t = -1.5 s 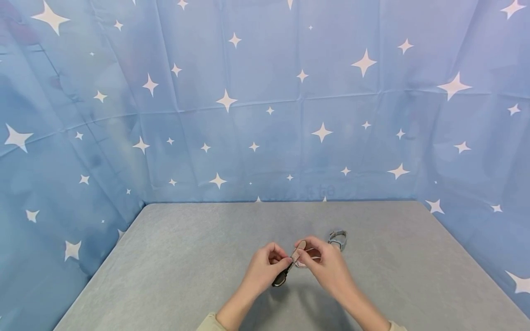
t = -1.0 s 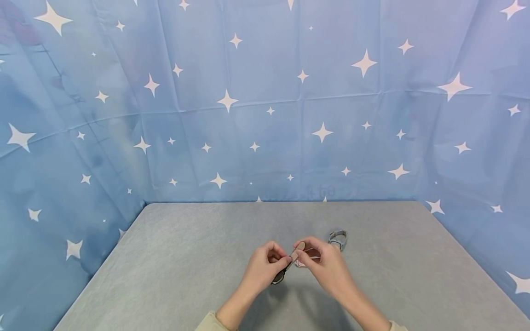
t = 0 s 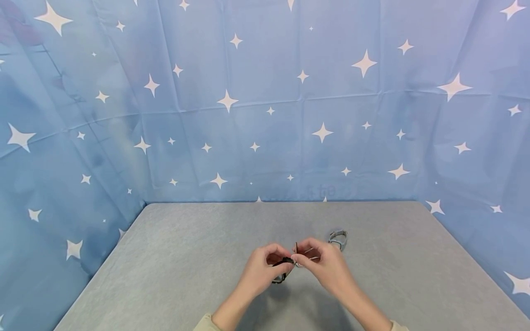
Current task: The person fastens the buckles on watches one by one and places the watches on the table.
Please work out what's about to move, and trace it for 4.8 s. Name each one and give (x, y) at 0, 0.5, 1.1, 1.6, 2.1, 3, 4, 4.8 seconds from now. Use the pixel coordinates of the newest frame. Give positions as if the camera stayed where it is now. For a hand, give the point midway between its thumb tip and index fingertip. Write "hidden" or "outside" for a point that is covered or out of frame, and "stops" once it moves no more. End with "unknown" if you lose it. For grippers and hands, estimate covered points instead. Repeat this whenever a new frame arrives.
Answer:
right hand: (299, 254) (301, 248) (306, 244) (304, 246) (304, 249) (307, 254) (302, 261) (301, 261)

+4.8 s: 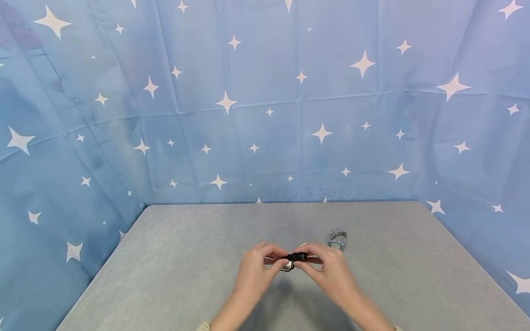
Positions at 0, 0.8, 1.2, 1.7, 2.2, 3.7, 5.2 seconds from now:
left hand: (296, 259) (293, 264) (289, 265) (282, 265) (288, 262) (293, 263) (285, 251)
right hand: (300, 261) (292, 269) (293, 268) (295, 264) (302, 257) (299, 264) (297, 260)

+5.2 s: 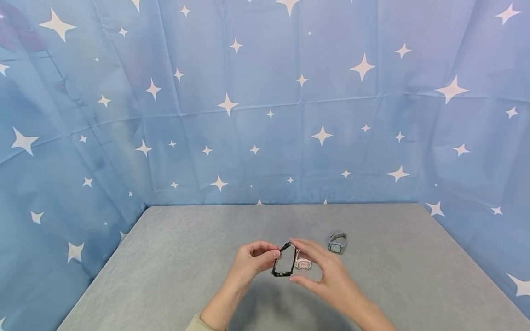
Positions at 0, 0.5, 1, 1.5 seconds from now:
black wristwatch: (284, 262) (285, 261) (290, 254) (284, 250)
right hand: (297, 260) (297, 256) (303, 248) (296, 245)

